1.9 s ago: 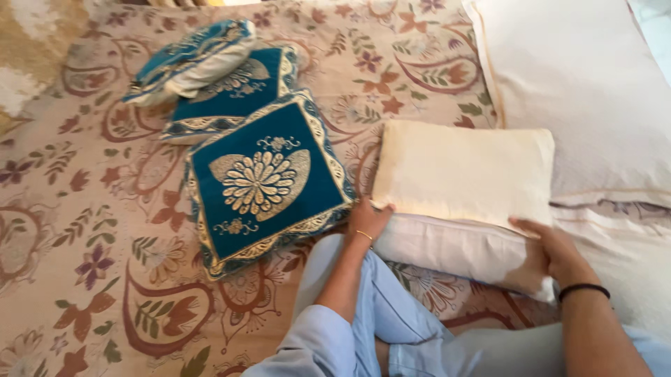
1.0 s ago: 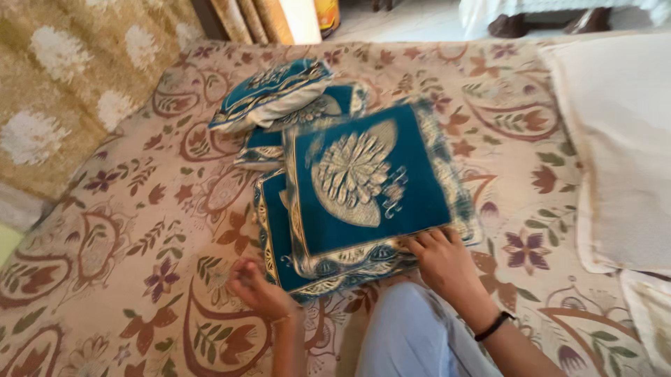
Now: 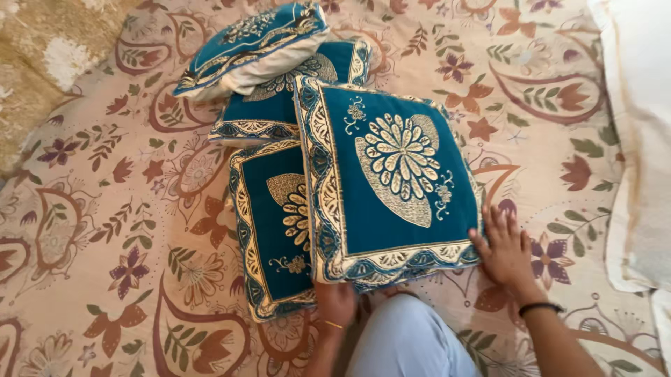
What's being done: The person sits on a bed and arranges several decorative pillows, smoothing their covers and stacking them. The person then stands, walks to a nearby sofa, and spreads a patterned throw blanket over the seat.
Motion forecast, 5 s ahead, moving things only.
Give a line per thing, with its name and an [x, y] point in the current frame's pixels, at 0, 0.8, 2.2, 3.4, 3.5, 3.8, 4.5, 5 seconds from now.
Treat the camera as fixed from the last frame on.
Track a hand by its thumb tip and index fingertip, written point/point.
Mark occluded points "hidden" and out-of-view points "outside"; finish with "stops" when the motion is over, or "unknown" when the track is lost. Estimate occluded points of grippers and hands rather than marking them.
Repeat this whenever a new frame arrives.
teal embroidered cushion with cream back: [388, 180] [391, 192] [303, 187] hidden hidden hidden hidden hidden
left hand: [346, 268]/[339, 252] [361, 219]/[308, 197] [487, 214]/[481, 179] outside outside outside outside outside
right hand: [470, 235]/[485, 206] [479, 307]/[496, 275] [523, 208]/[531, 186] outside outside outside outside outside

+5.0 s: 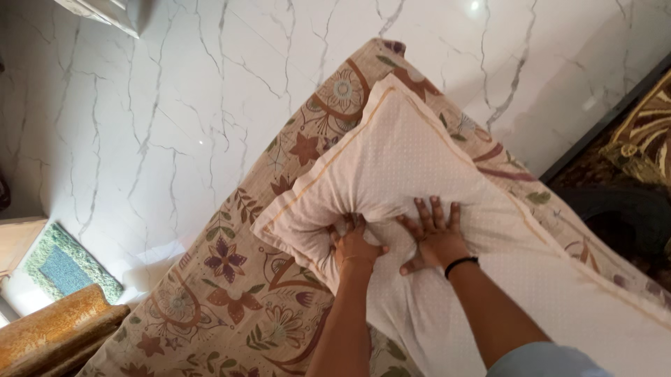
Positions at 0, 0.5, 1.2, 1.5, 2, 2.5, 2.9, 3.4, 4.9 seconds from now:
left hand: [387, 252]/[359, 213] [378, 164]/[318, 127] [375, 155]/[318, 114] [375, 162]/[323, 122] [372, 168]/[320, 126] [377, 161]/[326, 123] [378, 163]/[325, 122] [379, 157]/[324, 116] [373, 146]/[318, 104]
right hand: [402, 278]/[402, 216] [400, 274]/[398, 210] [381, 234]/[419, 167] [364, 157]/[409, 92] [362, 168]/[399, 104] [365, 164]/[397, 104] [368, 162]/[398, 104] [368, 160]/[398, 101] [366, 141]/[395, 82]

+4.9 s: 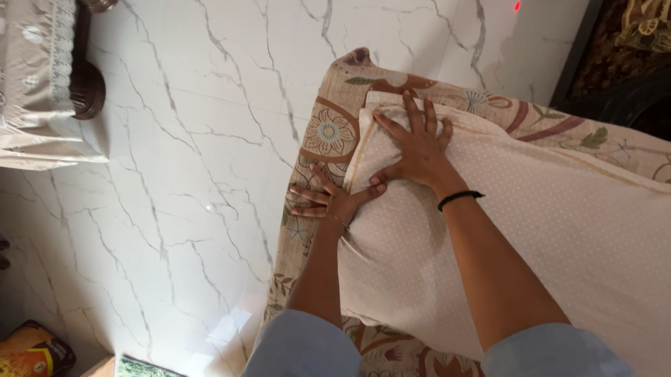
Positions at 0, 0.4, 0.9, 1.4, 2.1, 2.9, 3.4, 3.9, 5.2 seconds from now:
left hand: [381, 187]/[308, 168] [381, 186]/[309, 171] [380, 176]/[310, 164] [386, 143]/[313, 138] [420, 108]/[339, 111] [443, 105]/[365, 103] [449, 99]/[350, 106] [446, 97]/[346, 104] [110, 159]/[98, 128]
right hand: [372, 189]/[375, 117] [374, 188]/[377, 118] [375, 175]/[381, 116] [381, 138]/[392, 101] [402, 123]/[399, 94] [426, 133]/[455, 97] [435, 123]/[465, 89] [433, 120]/[463, 87] [328, 207]/[345, 167]

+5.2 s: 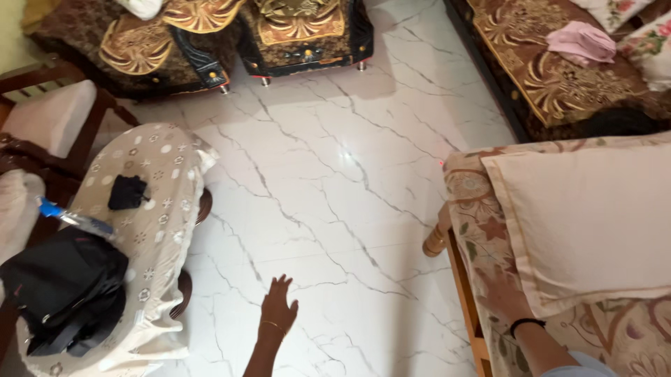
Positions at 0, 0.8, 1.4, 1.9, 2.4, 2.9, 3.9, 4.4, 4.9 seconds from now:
left hand: [296, 302]/[290, 279] [312, 251]/[309, 226] [293, 183]/[286, 171] [218, 141]/[206, 126] [169, 145]/[155, 131] [166, 141]/[149, 132] [310, 64]/[307, 56] [322, 61]/[319, 54] [336, 52]/[328, 45]
right hand: [474, 299]/[473, 268] [461, 230]/[453, 199] [423, 135]/[418, 113] [325, 96]/[321, 78] [256, 81]/[248, 65] [227, 70]/[219, 59] [354, 21]/[356, 11] [363, 21]/[365, 15] [363, 77]/[362, 74]

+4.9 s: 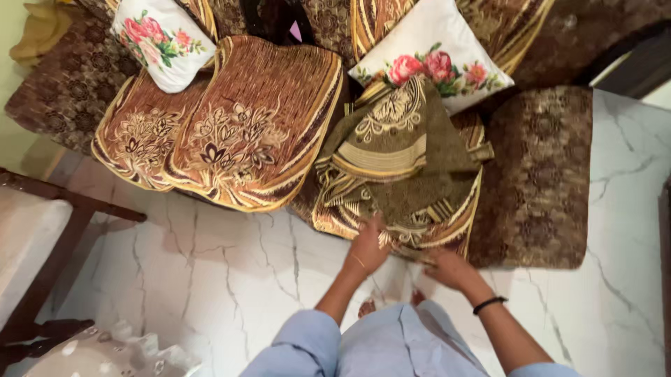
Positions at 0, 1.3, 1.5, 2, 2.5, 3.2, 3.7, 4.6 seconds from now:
olive and gold patterned throw: [404, 157] [386, 204] [374, 226] [312, 283] [257, 331] outside outside outside
left hand: [389, 246]/[377, 213] [337, 242]/[328, 235] [300, 267]/[296, 266] [253, 345]/[246, 317] outside outside outside outside
right hand: [427, 273]/[425, 252] [378, 242]/[366, 227] [415, 222]/[426, 189] [363, 233]/[369, 219] [319, 233]/[330, 227] [36, 260]/[77, 249] [41, 315]/[38, 301] outside

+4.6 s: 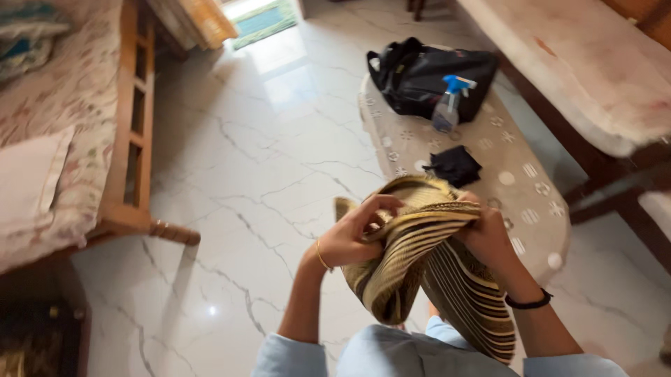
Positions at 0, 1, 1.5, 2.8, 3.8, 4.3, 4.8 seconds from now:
olive and gold patterned throw: [425, 246] [279, 133] [271, 116] [286, 27] outside outside [490, 28]
left hand: [372, 248]/[396, 210] [195, 175]/[185, 166] [205, 138]/[205, 129] [285, 30]/[284, 26] outside outside outside
right hand: [446, 224]/[449, 208] [334, 89]/[337, 77] [316, 78]/[311, 64] [283, 20]/[298, 16] outside outside outside

